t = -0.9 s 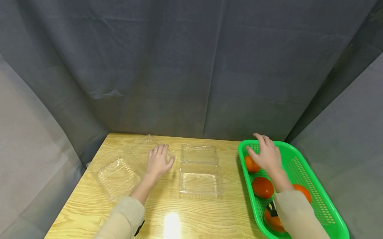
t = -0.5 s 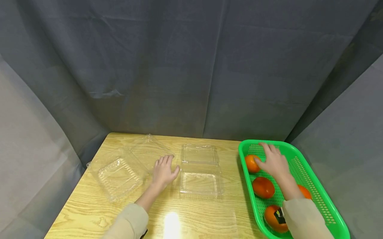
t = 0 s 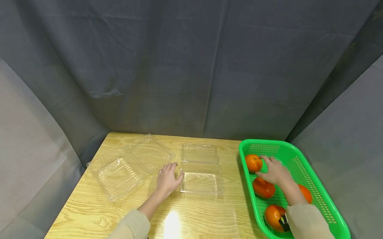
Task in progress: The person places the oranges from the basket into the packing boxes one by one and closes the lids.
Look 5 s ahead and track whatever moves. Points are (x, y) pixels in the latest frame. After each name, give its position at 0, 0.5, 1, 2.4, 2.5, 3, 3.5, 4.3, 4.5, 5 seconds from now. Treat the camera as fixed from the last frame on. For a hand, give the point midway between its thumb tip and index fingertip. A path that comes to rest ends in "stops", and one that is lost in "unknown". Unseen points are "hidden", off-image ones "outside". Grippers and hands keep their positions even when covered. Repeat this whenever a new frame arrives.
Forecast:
orange: (263, 188) (263, 188) (263, 188) (262, 187) (262, 186) (261, 171) (259, 159) (238, 154) (231, 155) (217, 158)
left hand: (186, 167) (187, 173) (187, 176) stops
right hand: (261, 164) (260, 172) (258, 179) (260, 182) (260, 182) (260, 167) (259, 156) (240, 153) (233, 154) (219, 158)

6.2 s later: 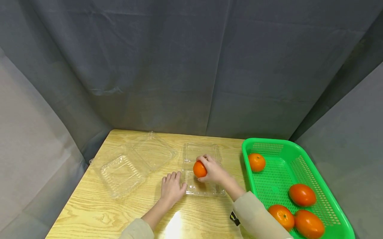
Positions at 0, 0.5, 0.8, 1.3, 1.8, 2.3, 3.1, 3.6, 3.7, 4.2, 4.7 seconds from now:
orange: (200, 169) (196, 174) stops
right hand: (203, 169) (198, 173) (197, 174) (194, 174) (194, 175) (194, 176) (197, 175) (204, 166) (206, 164) (223, 157) (237, 160)

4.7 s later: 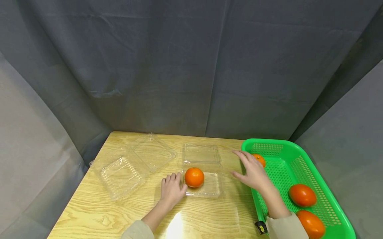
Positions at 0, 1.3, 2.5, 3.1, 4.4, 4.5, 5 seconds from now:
orange: (282, 218) (282, 218) (277, 214) (276, 214) (268, 193) (266, 191) (260, 181)
right hand: (237, 160) (269, 191) (274, 209) (274, 209) (270, 190) (268, 188) (262, 178)

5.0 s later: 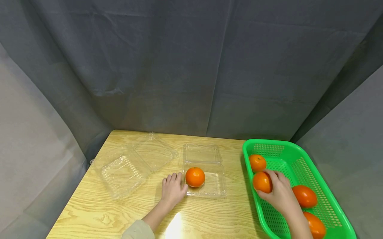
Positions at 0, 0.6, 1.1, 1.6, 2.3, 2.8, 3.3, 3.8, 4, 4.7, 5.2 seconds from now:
orange: (263, 183) (250, 175) (238, 172) (228, 172) (219, 175) (215, 176) (212, 177) (211, 179) (211, 181) stops
right hand: (264, 179) (253, 172) (240, 169) (230, 170) (222, 173) (217, 173) (214, 175) (214, 176) stops

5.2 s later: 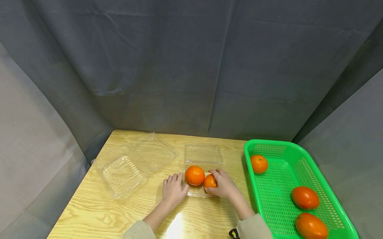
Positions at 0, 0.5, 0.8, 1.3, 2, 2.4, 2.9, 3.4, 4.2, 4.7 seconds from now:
right hand: (212, 177) (220, 156) (223, 149) (225, 147) (224, 152) (224, 154) (224, 151) (226, 147) (228, 138) (230, 140)

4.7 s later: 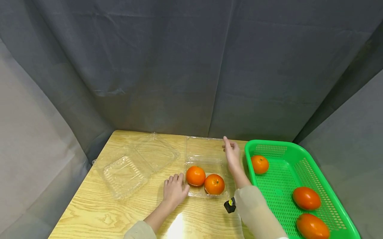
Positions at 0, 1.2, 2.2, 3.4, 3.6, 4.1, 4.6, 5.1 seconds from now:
clear plastic clamshell box: (205, 168) (206, 174) (205, 178) stops
left hand: (191, 178) (191, 177) (192, 159) (195, 178) (195, 180) (195, 181) (192, 179) (190, 183)
right hand: (230, 140) (234, 155) (234, 165) (229, 184) (229, 186) (231, 186) (234, 185) (233, 188)

